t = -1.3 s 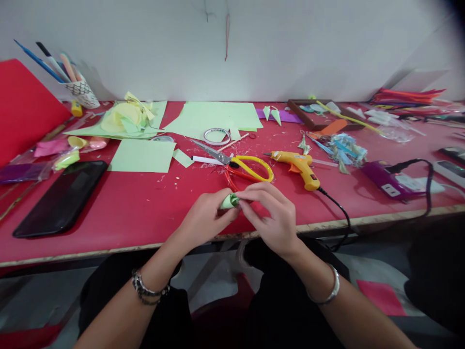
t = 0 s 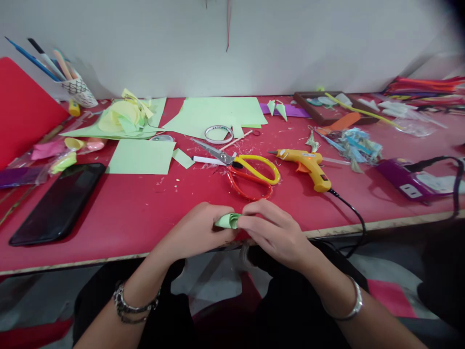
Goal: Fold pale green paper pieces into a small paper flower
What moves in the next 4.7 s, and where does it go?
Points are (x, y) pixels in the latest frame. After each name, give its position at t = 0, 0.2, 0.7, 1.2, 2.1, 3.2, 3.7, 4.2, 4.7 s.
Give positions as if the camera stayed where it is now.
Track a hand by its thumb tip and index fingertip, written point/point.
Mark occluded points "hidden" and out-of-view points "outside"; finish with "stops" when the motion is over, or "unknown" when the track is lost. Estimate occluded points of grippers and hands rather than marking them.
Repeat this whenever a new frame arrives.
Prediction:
small pale green paper cone: (227, 221) (227, 220) (231, 213) (223, 224) (229, 225) (229, 224) (236, 224) stops
left hand: (230, 230)/(224, 235) (234, 231)/(233, 228) (231, 218)/(225, 217) (234, 234)/(224, 236) (236, 229)/(229, 231) (244, 232)/(238, 231) (246, 231)/(239, 225) (245, 230)/(239, 222) (249, 229)/(243, 221)
right hand: (245, 223)/(238, 227) (245, 223)/(236, 227) (242, 214)/(234, 210) (238, 231)/(227, 230) (238, 227)/(232, 224) (241, 225)/(234, 224) (242, 232)/(233, 217) (238, 229)/(236, 221) (242, 222)/(237, 216)

